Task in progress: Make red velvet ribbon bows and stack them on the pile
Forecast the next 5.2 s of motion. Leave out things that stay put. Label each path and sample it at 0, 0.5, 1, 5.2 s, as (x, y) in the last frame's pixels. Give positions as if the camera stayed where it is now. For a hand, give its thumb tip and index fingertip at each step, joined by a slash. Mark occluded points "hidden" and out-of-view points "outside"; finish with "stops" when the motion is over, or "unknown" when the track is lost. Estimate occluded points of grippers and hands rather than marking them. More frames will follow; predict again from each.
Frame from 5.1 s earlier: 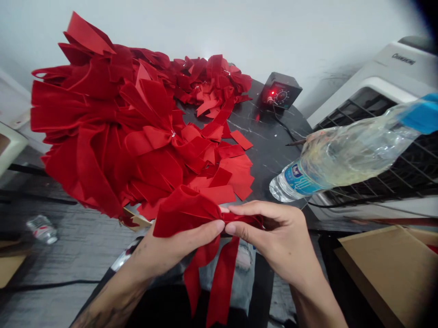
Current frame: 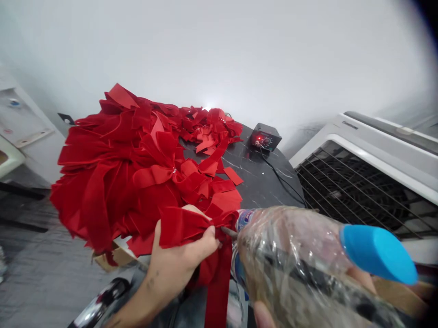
taped water bottles with heat tool: hidden (338, 245) (312, 195) (310, 195)
red velvet bow: (202, 228) (196, 237) (203, 244) hidden
left hand: (214, 224)/(208, 237) (205, 228)/(198, 244) (211, 236)/(204, 253) unknown

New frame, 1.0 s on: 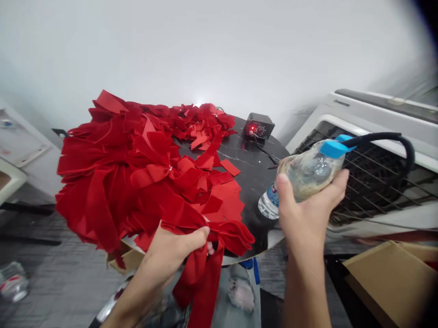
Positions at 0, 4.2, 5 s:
red velvet bow: hidden (197, 80) outside
right hand: (272, 181)/(339, 169) (192, 93)/(199, 91) outside/(210, 291)

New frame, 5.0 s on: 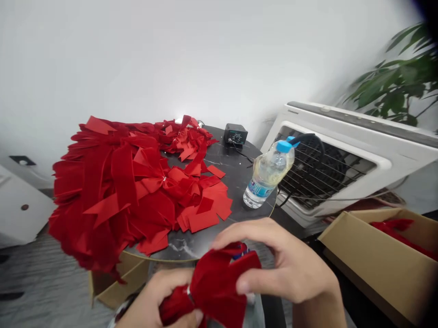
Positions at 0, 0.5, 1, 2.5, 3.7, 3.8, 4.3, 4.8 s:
red velvet bow: (209, 287) (180, 237) (166, 211) (200, 215) (199, 221) stops
short red ribbon strip: (203, 220) (203, 220) (206, 214) (223, 224) (222, 233) stops
right hand: (230, 297)/(213, 253) (218, 208)/(215, 202) (217, 197)/(214, 197) (235, 242)/(240, 221) (232, 246)/(229, 234) (233, 245)/(231, 234) (230, 237)/(230, 231) (230, 232)/(233, 229)

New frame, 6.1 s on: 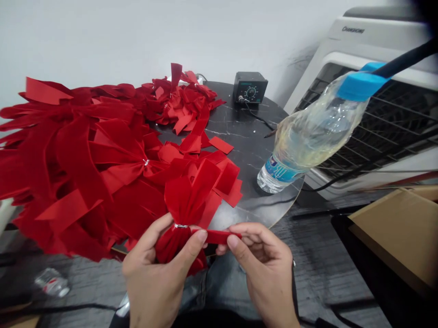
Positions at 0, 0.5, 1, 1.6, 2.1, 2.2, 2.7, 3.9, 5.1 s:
red velvet bow: (186, 217) (197, 218) (193, 223) (195, 228) (200, 229) (202, 228) (209, 226) (208, 239) (200, 244)
short red ribbon strip: (219, 237) (212, 241) (192, 238) (194, 235) (197, 239) (198, 238) (204, 240) hidden hidden
left hand: (200, 226)/(175, 216) (216, 243)/(187, 216) (184, 226)/(183, 237) (182, 231)/(173, 253) (181, 232)/(174, 250) (182, 233)/(177, 253) (191, 229)/(178, 224) (213, 262)/(214, 236) (175, 234)/(202, 223)
right hand: (229, 238)/(232, 229) (227, 237)/(229, 229) (201, 240)/(210, 238) (207, 235)/(216, 236) (208, 242)/(223, 247) (210, 242)/(225, 247) (213, 245)/(228, 249) (213, 260)/(228, 243) (223, 242)/(213, 239)

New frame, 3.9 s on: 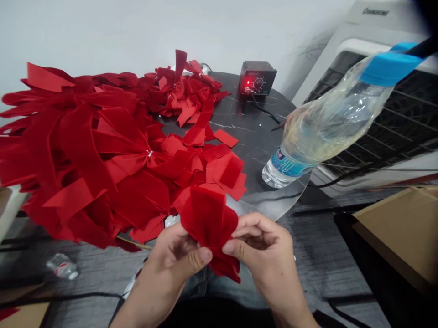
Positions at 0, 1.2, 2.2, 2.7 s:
red velvet bow: (211, 230) (203, 235) (231, 224) (216, 237)
left hand: (215, 252)/(216, 227) (178, 224)/(205, 214) (226, 286)/(236, 248) (216, 209)/(221, 211)
right hand: (216, 250)/(230, 234) (227, 233)/(216, 230) (235, 225)/(238, 228) (233, 236)/(229, 254)

